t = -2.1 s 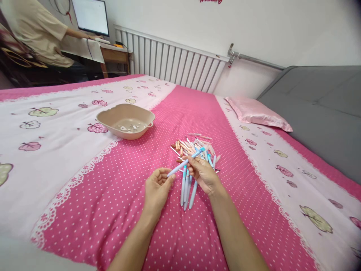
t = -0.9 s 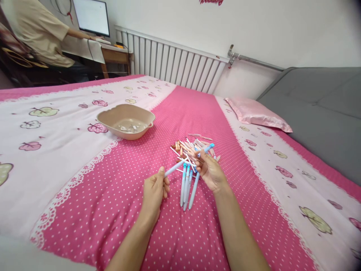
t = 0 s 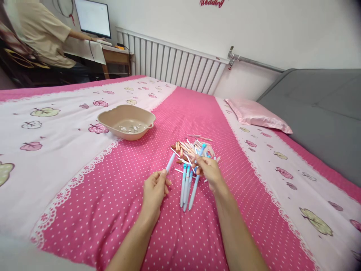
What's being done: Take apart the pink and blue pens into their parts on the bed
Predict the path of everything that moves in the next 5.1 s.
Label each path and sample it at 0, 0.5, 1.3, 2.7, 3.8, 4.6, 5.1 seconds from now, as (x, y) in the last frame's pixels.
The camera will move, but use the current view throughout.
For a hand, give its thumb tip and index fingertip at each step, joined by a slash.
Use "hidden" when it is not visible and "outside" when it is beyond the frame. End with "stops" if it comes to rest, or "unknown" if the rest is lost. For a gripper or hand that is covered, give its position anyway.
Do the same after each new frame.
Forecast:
light blue pen barrel: (170, 163) (177, 164) hidden hidden hidden hidden hidden
blue pen top half: (201, 151) (182, 158) hidden hidden hidden hidden hidden
light blue pen barrel: (183, 192) (183, 192) (185, 191) (175, 176) (179, 168) (175, 171) (176, 170)
blue pen top half: (184, 172) (186, 172) (188, 173) (191, 161) (195, 156) (194, 157) (205, 152)
left hand: (168, 169)/(169, 176) (177, 173)/(176, 179) (186, 196)/(182, 198) (179, 181)/(176, 178) (173, 171)/(172, 174) (175, 174)/(173, 177) (168, 169)/(171, 186)
right hand: (194, 155)/(191, 163) (177, 163)/(177, 173) (187, 171)/(187, 175) (181, 163)/(182, 169) (186, 160)/(183, 162) (187, 160)/(184, 161) (198, 153)/(195, 156)

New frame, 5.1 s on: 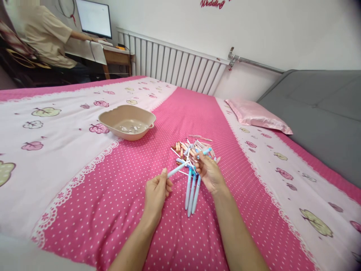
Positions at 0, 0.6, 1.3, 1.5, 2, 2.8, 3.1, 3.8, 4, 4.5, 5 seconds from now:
blue pen top half: (205, 152) (230, 154) (188, 159) hidden hidden hidden hidden hidden hidden hidden hidden
light blue pen barrel: (187, 195) (187, 195) (187, 195) (187, 195) (187, 195) (184, 174) (182, 172) (184, 171) (181, 174) (181, 170) (180, 171)
blue pen top half: (190, 173) (190, 173) (190, 173) (190, 173) (190, 173) (192, 162) (189, 159) (198, 155) stops
left hand: (168, 169)/(171, 186) (169, 170)/(172, 182) (173, 173)/(177, 181) (177, 177)/(177, 184) (190, 199)/(184, 198) (180, 180)/(179, 187) (180, 177)/(180, 184) (179, 176)/(183, 183) (173, 171)/(183, 189) (173, 171)/(177, 184) (178, 174)/(174, 178)
right hand: (198, 153)/(195, 156) (220, 148)/(219, 150) (180, 163)/(176, 166) (187, 158)/(185, 155) (196, 166)/(195, 168) (206, 153)/(205, 149) (191, 158)/(189, 163) (188, 159)/(186, 165) (189, 160)/(186, 164) (188, 159)/(185, 162) (190, 157)/(186, 160)

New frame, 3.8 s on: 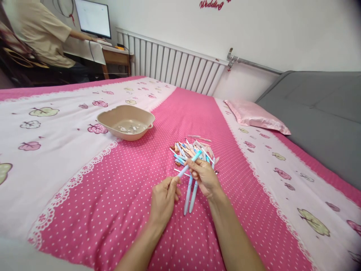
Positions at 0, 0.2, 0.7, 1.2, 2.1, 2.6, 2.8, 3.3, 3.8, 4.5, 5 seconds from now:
light blue pen barrel: (182, 172) (180, 175) (179, 171) (178, 171) (177, 170) (179, 171) (177, 171) (178, 165) (184, 167) hidden hidden
blue pen top half: (197, 155) (196, 155) (196, 156) (198, 155) (222, 151) (204, 154) (225, 152) (192, 159) (188, 157) hidden hidden
light blue pen barrel: (187, 201) (187, 201) (187, 201) (187, 201) (187, 201) (187, 201) (187, 201) (187, 201) (187, 201) (186, 188) (182, 179)
blue pen top half: (192, 177) (192, 177) (192, 177) (192, 177) (192, 177) (192, 177) (192, 177) hidden hidden (189, 173) (187, 159)
left hand: (178, 177)/(181, 184) (172, 171)/(182, 189) (171, 172)/(175, 184) (176, 175)/(173, 178) (168, 170)/(171, 186) (169, 170)/(172, 186) (169, 171)/(171, 186) (173, 172)/(173, 179) (182, 180)/(180, 182) (182, 197)/(182, 200) (184, 185)/(180, 185)
right hand: (187, 159)/(185, 165) (188, 160)/(185, 164) (187, 159)/(184, 163) (189, 158)/(185, 161) (211, 150)/(209, 152) (196, 156)/(195, 159) (212, 151)/(212, 155) (186, 163)/(188, 172) (184, 162)/(180, 166) (195, 158)/(194, 163) (181, 164)/(184, 171)

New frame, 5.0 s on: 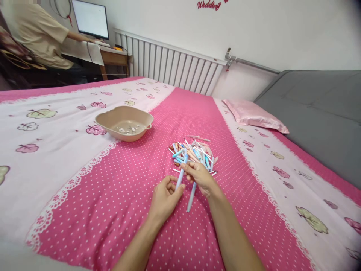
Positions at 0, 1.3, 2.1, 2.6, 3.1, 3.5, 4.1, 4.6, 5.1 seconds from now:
light blue pen barrel: (180, 179) (179, 170) (176, 173) (178, 169) (178, 172) (172, 172) (172, 176) hidden hidden
blue pen top half: (186, 160) (193, 157) (192, 156) (194, 155) (198, 153) (224, 153) (181, 162) hidden hidden
light blue pen barrel: (191, 199) (191, 199) (191, 199) (191, 199) (191, 199) (191, 199) (191, 199) (191, 199) (186, 183)
blue pen top half: (197, 177) (197, 177) (197, 177) (197, 177) (197, 177) (197, 177) (197, 177) (197, 177) (191, 168)
left hand: (182, 185)/(179, 185) (175, 176)/(173, 181) (169, 172)/(175, 187) (173, 174)/(173, 180) (171, 172)/(174, 184) (172, 174)/(170, 179) (175, 175)/(172, 177) (192, 197)/(185, 193) (183, 189)/(183, 198)
right hand: (180, 164)/(183, 172) (185, 159)/(183, 163) (185, 159)/(182, 163) (188, 157)/(185, 160) (191, 155)/(189, 158) (216, 149)/(214, 152) (178, 164)/(175, 165) (207, 156)/(209, 150) (202, 157)/(201, 160)

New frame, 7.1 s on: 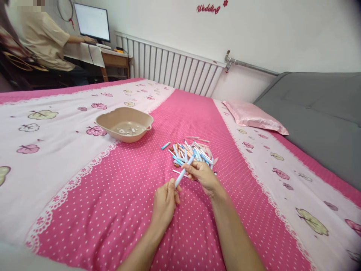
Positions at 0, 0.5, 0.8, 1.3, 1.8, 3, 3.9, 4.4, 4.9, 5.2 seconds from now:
blue pen top half: (191, 160) (192, 159) (192, 160) (202, 154) (222, 154) hidden hidden hidden hidden hidden
left hand: (174, 179)/(181, 190) (173, 179)/(177, 192) (179, 181)/(175, 180) (170, 178)/(178, 196) (172, 178)/(177, 195) (177, 188)/(178, 187) (179, 190)/(178, 190) (178, 190)/(178, 191) (177, 188)/(177, 190) (178, 186)/(178, 189)
right hand: (184, 165)/(183, 169) (186, 162)/(183, 167) (186, 162)/(184, 167) (197, 154)/(194, 158) (216, 148)/(214, 153) (187, 169)/(193, 157) (193, 192)/(190, 190) (192, 191)/(190, 191) (191, 190)/(189, 190) (190, 188)/(188, 190)

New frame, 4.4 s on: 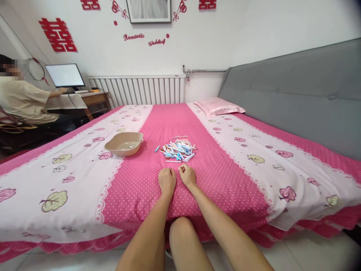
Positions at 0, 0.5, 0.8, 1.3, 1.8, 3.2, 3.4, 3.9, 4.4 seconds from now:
left hand: (171, 170)/(173, 172) (171, 170)/(172, 172) (171, 168)/(172, 171) (172, 168)/(173, 171) (172, 171)/(174, 173) (166, 124)/(171, 131) (167, 115)/(175, 124) (172, 129)/(177, 145) (169, 134)/(172, 149)
right hand: (181, 168)/(180, 169) (180, 168)/(179, 169) (179, 167)/(179, 169) (179, 166)/(179, 169) (180, 167)/(180, 169) (180, 128)/(179, 133) (183, 118)/(179, 124) (195, 127)/(186, 141) (186, 131)/(183, 146)

